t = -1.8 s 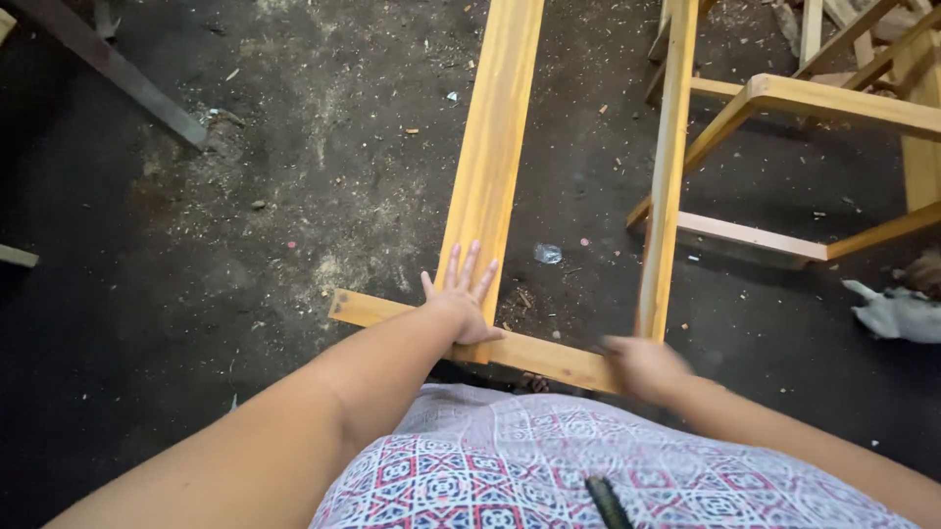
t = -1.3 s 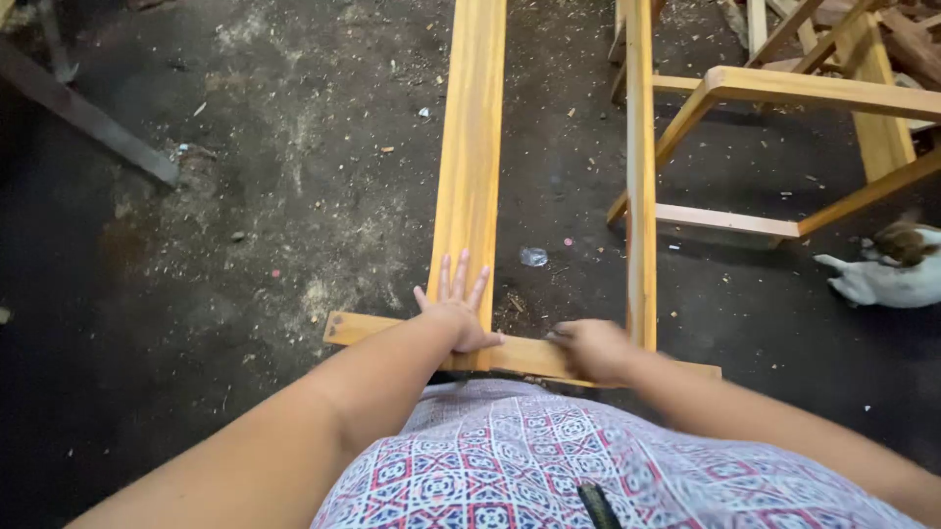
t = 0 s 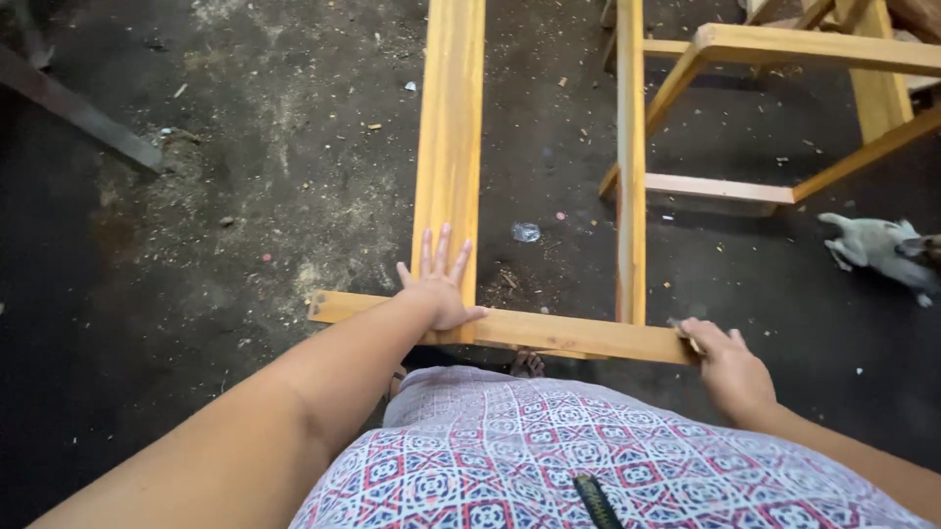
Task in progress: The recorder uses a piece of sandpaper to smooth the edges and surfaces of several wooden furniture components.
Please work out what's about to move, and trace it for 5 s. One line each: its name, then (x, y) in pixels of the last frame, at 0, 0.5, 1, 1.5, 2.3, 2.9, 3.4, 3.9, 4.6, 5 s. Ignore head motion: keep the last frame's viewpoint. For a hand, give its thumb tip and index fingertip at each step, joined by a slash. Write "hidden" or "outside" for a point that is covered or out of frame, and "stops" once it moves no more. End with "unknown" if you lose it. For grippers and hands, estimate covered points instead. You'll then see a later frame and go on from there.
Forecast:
folded gray sandpaper: (687, 339) (659, 338) (617, 322) (603, 321) (607, 322) (611, 323) (603, 342) (614, 331) (591, 334) (579, 332)
left hand: (487, 317)/(466, 240) (532, 346)/(538, 280) (537, 328)/(529, 319) (533, 339)/(533, 324) (527, 339)/(526, 330) (492, 295)/(439, 239) (496, 329)/(445, 253) (495, 331)/(444, 252) (501, 324)/(448, 253) (500, 316)/(447, 253)
right hand: (682, 358)/(655, 324) (673, 354)/(632, 321) (629, 333)/(608, 314) (623, 331)/(605, 314) (650, 327)/(639, 322) (619, 332)/(607, 317) (615, 377)/(587, 330) (630, 367)/(593, 331) (606, 365)/(573, 333) (599, 357)/(565, 338)

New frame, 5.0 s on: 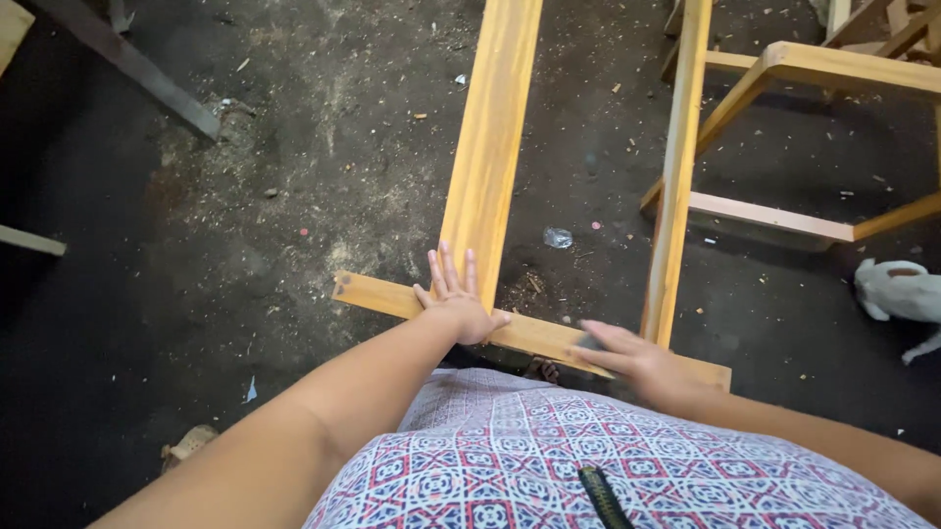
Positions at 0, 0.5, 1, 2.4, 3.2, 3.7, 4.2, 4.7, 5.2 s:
folded gray sandpaper: (587, 348) (535, 329) (553, 339) (719, 378) (722, 373) (686, 404) (579, 279) (332, 282) (326, 286)
left hand: (509, 320)/(465, 250) (510, 318)/(468, 249) (557, 308)/(549, 308) (569, 356)/(556, 325) (570, 359)/(557, 325) (570, 356)/(556, 324) (562, 251)/(579, 269) (364, 278)/(354, 254) (330, 285)/(331, 274)
right hand: (604, 377)/(571, 352) (564, 357)/(537, 325) (593, 362)/(567, 330) (724, 374)/(728, 365) (719, 370)/(723, 362) (720, 386)/(712, 370) (599, 267)/(591, 265) (500, 280)/(501, 264) (443, 331)/(431, 275)

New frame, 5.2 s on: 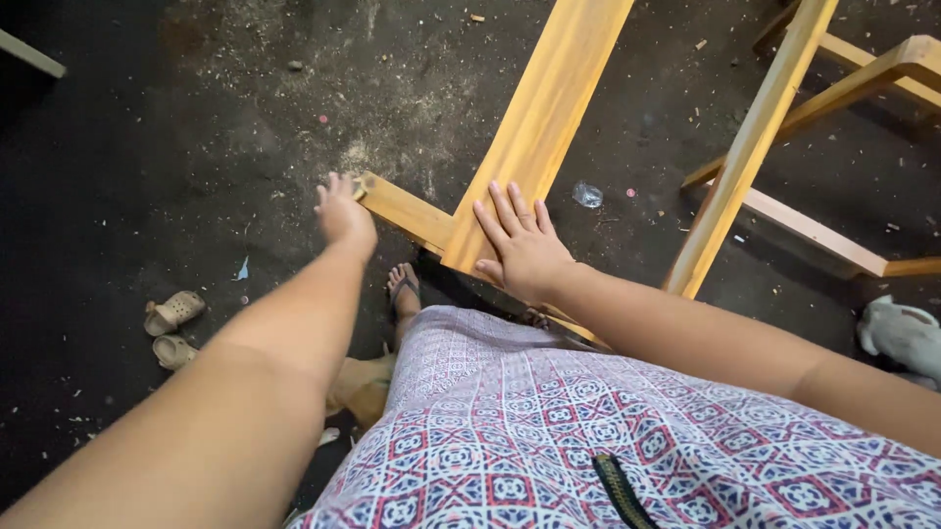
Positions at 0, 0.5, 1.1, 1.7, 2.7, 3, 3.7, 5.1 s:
folded gray sandpaper: (357, 188) (372, 192) (369, 183) (348, 152) (371, 184) (373, 170) (376, 177) (292, 248)
left hand: (362, 188)/(364, 176) (365, 199)/(374, 192) (362, 177)/(369, 167) (337, 165)/(340, 148) (371, 186)/(375, 177) (370, 179)/(378, 181) (363, 180)/(370, 168) (273, 247)/(276, 237)

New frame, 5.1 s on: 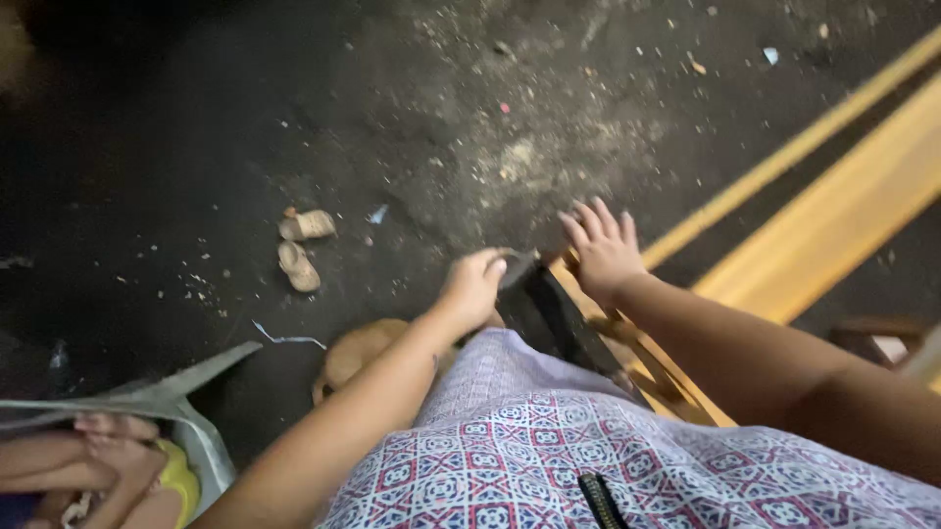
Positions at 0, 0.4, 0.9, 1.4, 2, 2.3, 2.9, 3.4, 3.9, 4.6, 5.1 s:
folded gray sandpaper: (515, 267) (401, 198) (310, 133) outside outside outside outside outside outside outside outside
left hand: (501, 261)/(503, 249) (385, 196)/(395, 189) (295, 123)/(302, 127) outside outside outside outside outside outside outside outside
right hand: (572, 264)/(564, 209) (551, 240)/(566, 213) (513, 177)/(512, 169) outside outside outside outside outside outside outside outside

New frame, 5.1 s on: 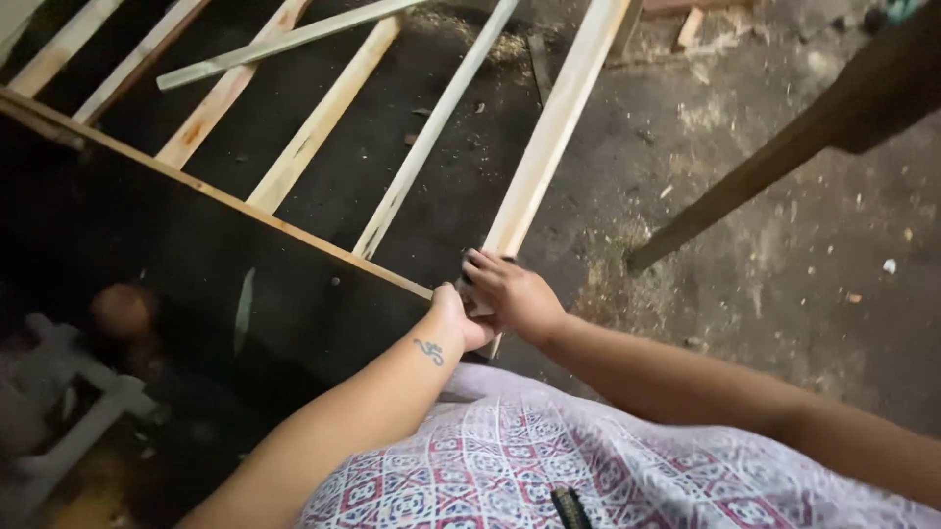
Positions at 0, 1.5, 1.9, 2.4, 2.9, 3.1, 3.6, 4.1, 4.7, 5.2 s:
folded gray sandpaper: (478, 270) (474, 266) (469, 268) (467, 268) (478, 293) (485, 284) (461, 279) (469, 269) (448, 251) (453, 254)
left hand: (459, 278)/(491, 274) (416, 280)/(472, 277) (415, 280)/(469, 274) (411, 278)/(468, 282) (410, 283)/(471, 278) (412, 282)/(472, 277) (409, 283)/(468, 276) (434, 282)/(470, 277) (418, 197)/(432, 220) outside/(572, 17)
right hand: (489, 313)/(468, 278) (472, 293)/(456, 264) (474, 296)/(456, 269) (477, 301)/(460, 269) (491, 307)/(479, 277) (492, 302)/(475, 276) (474, 304)/(453, 275) (480, 291)/(458, 264) (453, 275)/(445, 239) (468, 291)/(467, 255)

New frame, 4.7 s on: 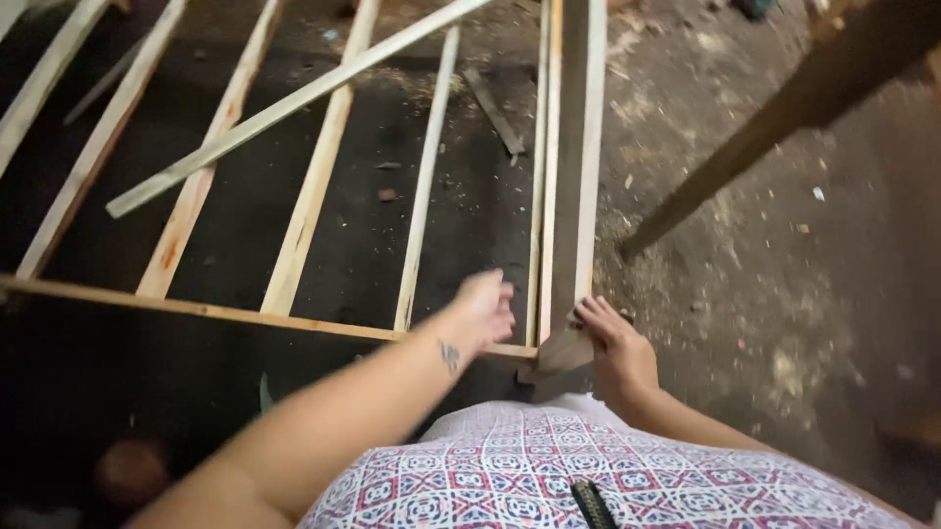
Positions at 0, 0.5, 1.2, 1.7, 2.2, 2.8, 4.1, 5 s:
folded gray sandpaper: (579, 317) (581, 318) (584, 319) (586, 311) (602, 326) (589, 308) (597, 320) (598, 323)
left hand: (498, 267)/(515, 285) (689, 72)/(677, 95) (539, 333)/(593, 289) (537, 328)/(593, 287) (536, 330)/(590, 289) stops
right hand: (591, 339)/(574, 307) (607, 349)/(596, 316) (581, 340)/(587, 302) (589, 327)/(601, 305) (578, 339)/(583, 307) (581, 342)/(579, 306) (595, 352)/(590, 311) (599, 357)/(592, 309)

